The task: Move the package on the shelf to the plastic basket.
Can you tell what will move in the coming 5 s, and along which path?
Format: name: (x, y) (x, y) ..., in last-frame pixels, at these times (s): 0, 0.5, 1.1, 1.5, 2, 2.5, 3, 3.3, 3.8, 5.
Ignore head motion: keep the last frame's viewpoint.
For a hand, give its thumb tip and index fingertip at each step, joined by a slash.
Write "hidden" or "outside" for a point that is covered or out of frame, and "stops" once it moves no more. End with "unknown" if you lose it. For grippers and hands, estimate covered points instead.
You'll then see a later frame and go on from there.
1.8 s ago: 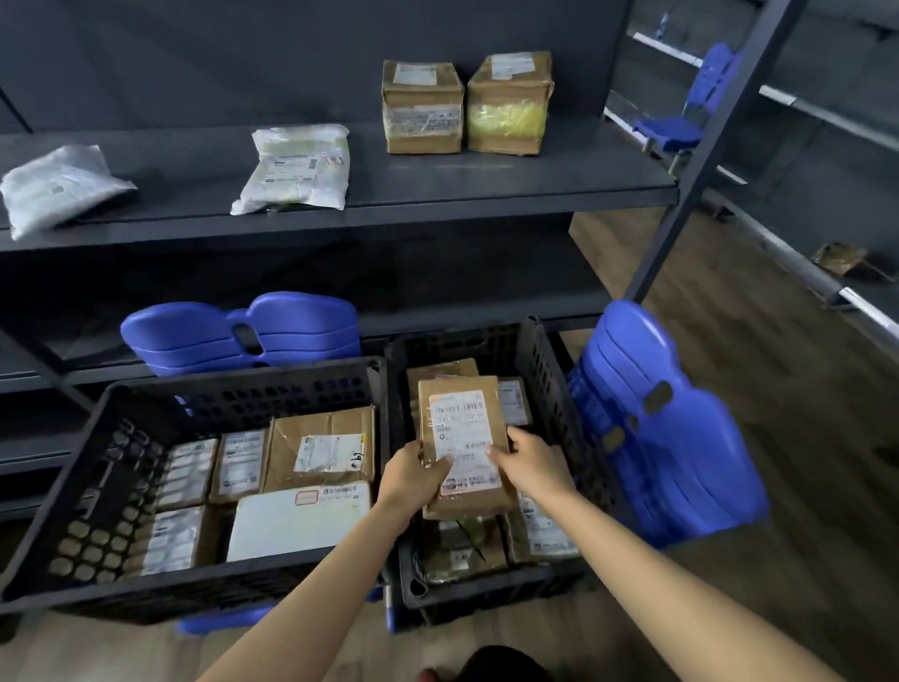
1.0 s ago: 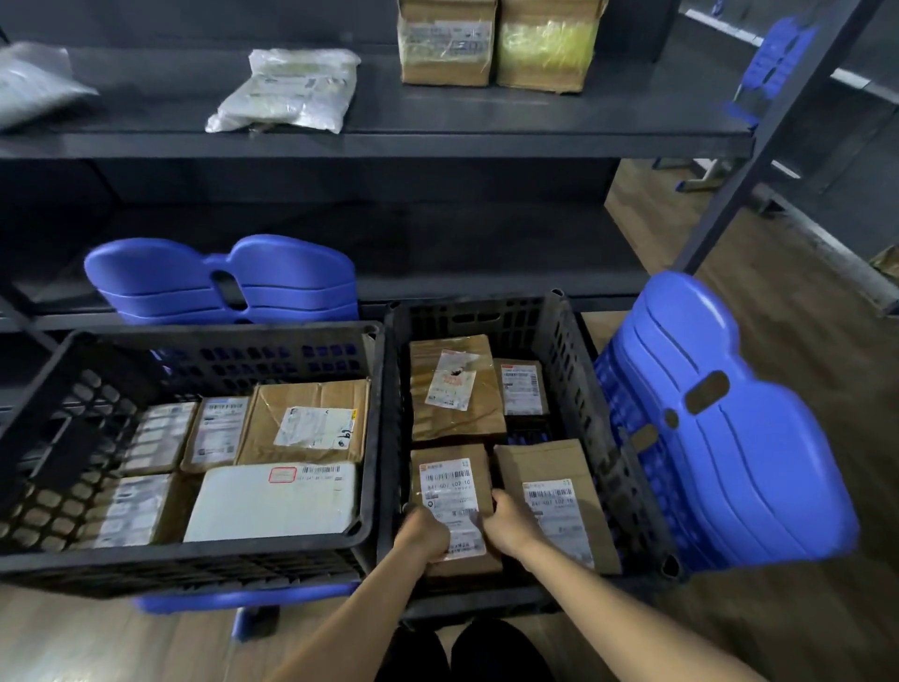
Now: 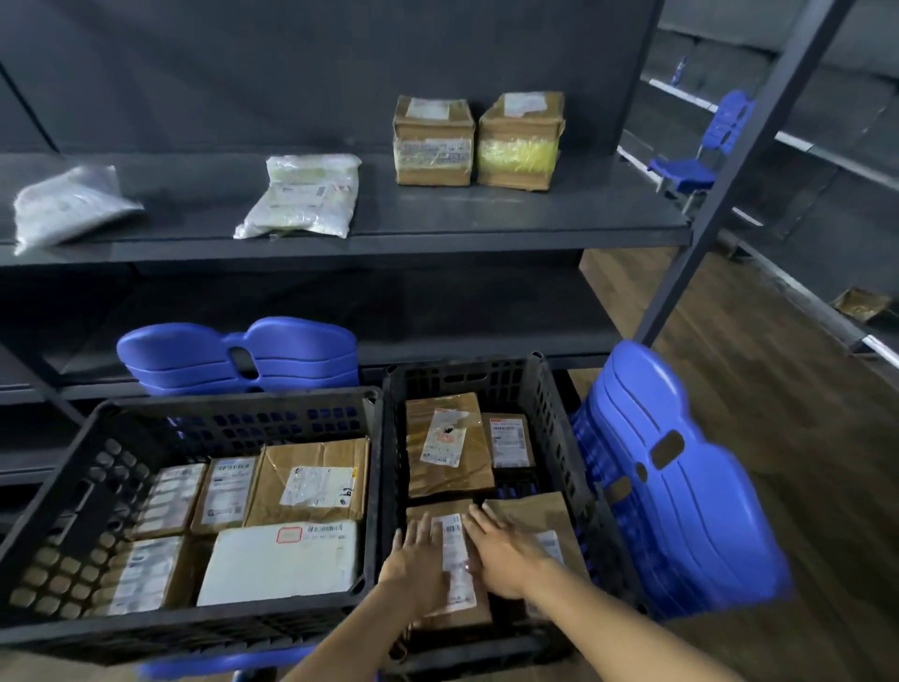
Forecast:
yellow-taped cardboard box: (518, 141) (518, 141) (518, 141) (520, 142) (517, 150) (533, 148) (530, 135) (496, 180) (376, 321) (226, 406)
left hand: (436, 567)/(434, 513) (419, 296)/(409, 249) (497, 126)/(481, 110) (507, 99)/(488, 99) (509, 109)/(489, 129) (525, 114)/(506, 131) (521, 118)/(478, 104) (484, 171)/(434, 147) (336, 352)/(292, 297) (175, 451)/(135, 407)
right hand: (471, 551)/(463, 503) (507, 294)/(515, 254) (552, 127)/(567, 103) (544, 104)/(556, 101) (538, 108)/(542, 118) (556, 117)/(550, 130) (563, 118)/(559, 112) (524, 180)/(526, 166) (396, 357)/(405, 320) (256, 415)/(265, 386)

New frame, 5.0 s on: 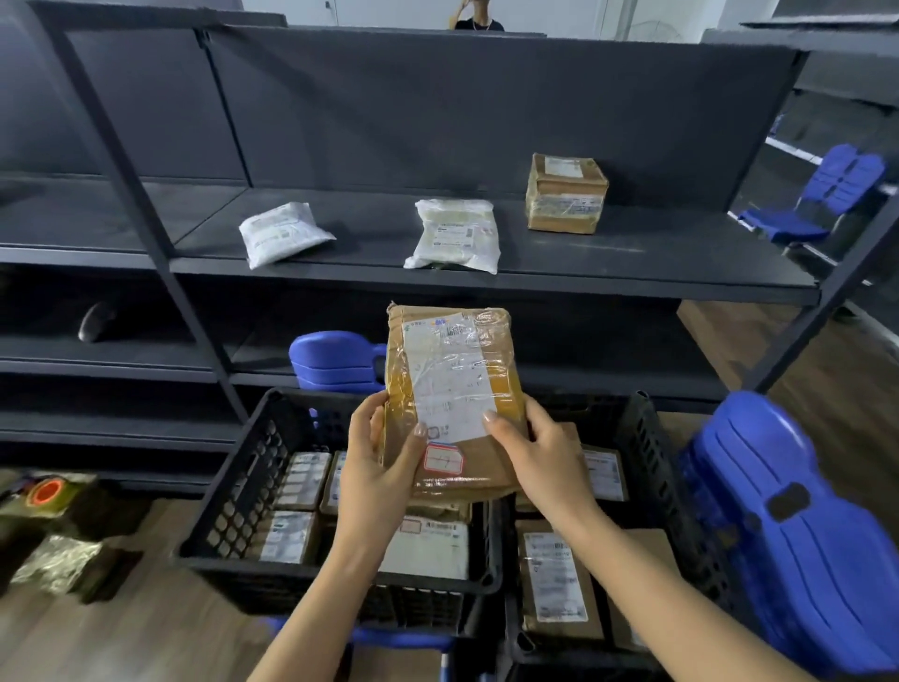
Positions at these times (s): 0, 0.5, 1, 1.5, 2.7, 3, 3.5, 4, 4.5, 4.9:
yellow-taped cardboard box: (452, 402) (307, 386) (293, 405) (309, 452) (295, 463) (292, 460) (304, 455) stops
left hand: (423, 431)/(401, 395) (270, 405)/(268, 370) (260, 414)/(255, 387) (287, 455)/(285, 447) (286, 505)/(289, 462) (278, 473)/(286, 447) (288, 438)/(284, 395) (335, 310)/(326, 264) (435, 241)/(420, 210) (448, 241)/(426, 230)
right hand: (485, 412)/(486, 391) (325, 397)/(333, 378) (309, 408)/(319, 394) (318, 451)/(333, 446) (300, 495)/(321, 453) (302, 501)/(322, 452) (313, 426)/(330, 389) (370, 311)/(387, 277) (474, 240)/(483, 211) (477, 236)/(489, 230)

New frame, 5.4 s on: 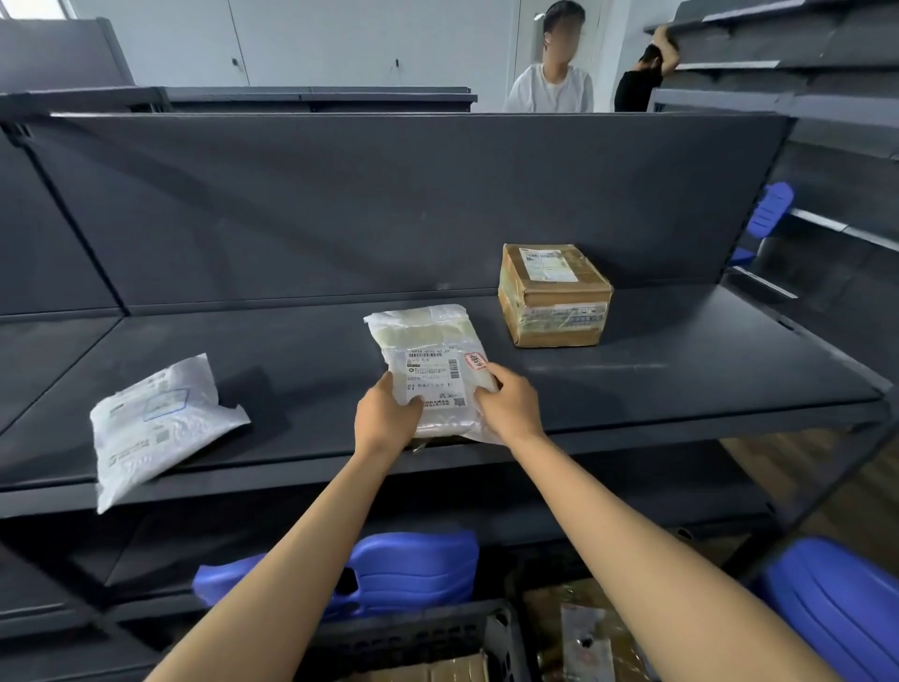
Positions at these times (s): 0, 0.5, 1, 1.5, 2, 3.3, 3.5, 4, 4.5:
long white plastic mailer: (435, 374) (430, 405) (420, 490) (404, 549) (407, 625) outside outside outside outside
left hand: (413, 398)/(407, 387) (401, 433)/(406, 425) (364, 558)/(369, 535) (340, 632)/(351, 599) outside/(356, 661) outside outside outside outside/(426, 679)
right hand: (483, 390)/(473, 368) (495, 441)/(510, 400) (503, 529)/(494, 506) (497, 609)/(487, 583) (492, 667)/(484, 647) outside outside outside outside

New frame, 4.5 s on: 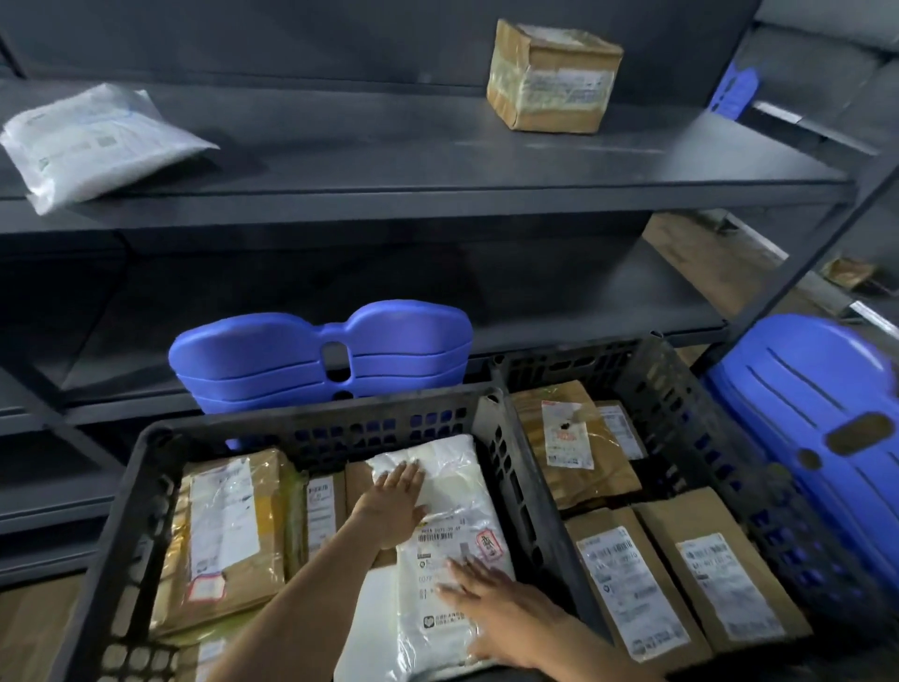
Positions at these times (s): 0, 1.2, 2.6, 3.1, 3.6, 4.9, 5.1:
small white plastic mailer: (95, 145) (95, 145) (95, 145) (81, 127) (79, 86) (381, 297) (408, 318)
left hand: (425, 500)/(419, 461) (402, 485)/(377, 434) (34, 197)/outside (80, 148)/(53, 152) (44, 93)/(20, 80) (323, 296)/(334, 307) (350, 324)/(358, 334)
right hand: (505, 600)/(429, 570) (456, 544)/(446, 477) (145, 152)/(180, 94) (113, 112)/(151, 129) (146, 91)/(146, 71) (438, 285)/(439, 283) (487, 294)/(481, 304)

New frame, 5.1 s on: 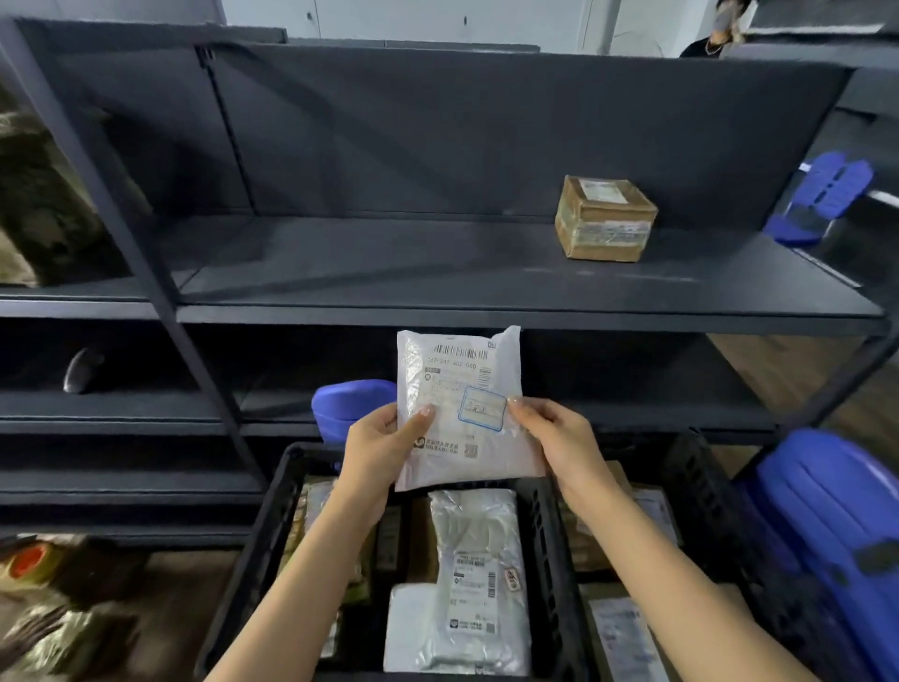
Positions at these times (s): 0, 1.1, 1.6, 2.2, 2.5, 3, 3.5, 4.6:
small white plastic mailer: (462, 408) (668, 468) (706, 503) (677, 516) (635, 498) (588, 491) (592, 490) (595, 487)
left hand: (431, 408)/(434, 412) (649, 467)/(644, 469) (685, 503)/(672, 499) (658, 519)/(647, 508) (613, 499)/(604, 488) (582, 495)/(559, 481) (603, 529)/(589, 489) (604, 347)/(579, 304)
right hand: (508, 400)/(506, 404) (714, 455)/(706, 447) (750, 495)/(744, 483) (716, 503)/(717, 492) (663, 491)/(663, 482) (607, 489)/(608, 482) (617, 520)/(611, 482) (666, 336)/(670, 302)

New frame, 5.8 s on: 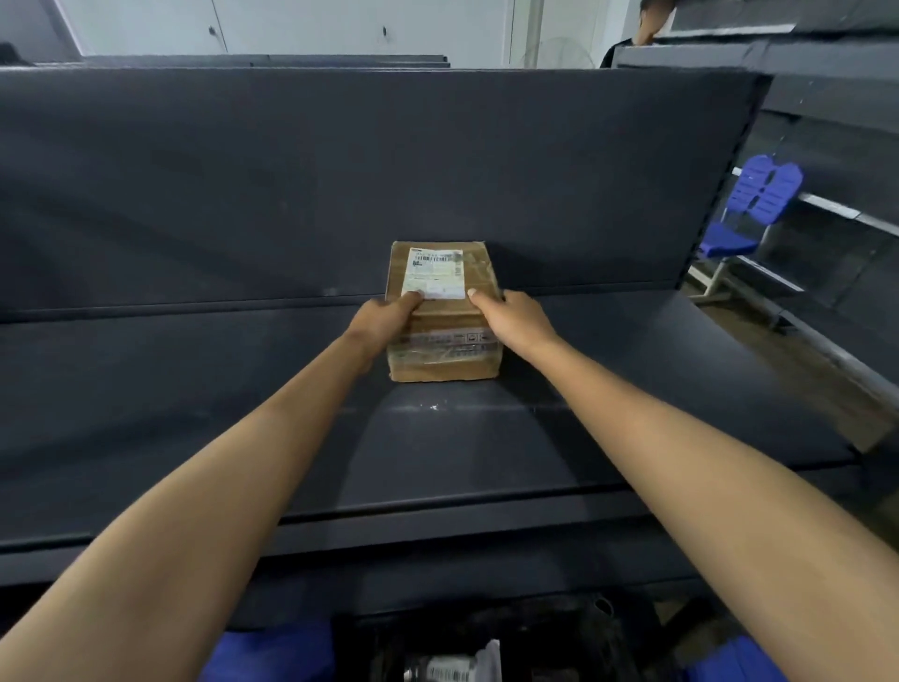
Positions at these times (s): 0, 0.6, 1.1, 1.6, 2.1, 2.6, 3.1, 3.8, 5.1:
brown box with clear tape: (442, 309) (451, 417) outside hidden hidden outside outside outside outside
left hand: (423, 293)/(419, 315) (410, 494)/(411, 450) unknown
right hand: (468, 290)/(469, 315) (517, 473)/(523, 401) outside unknown

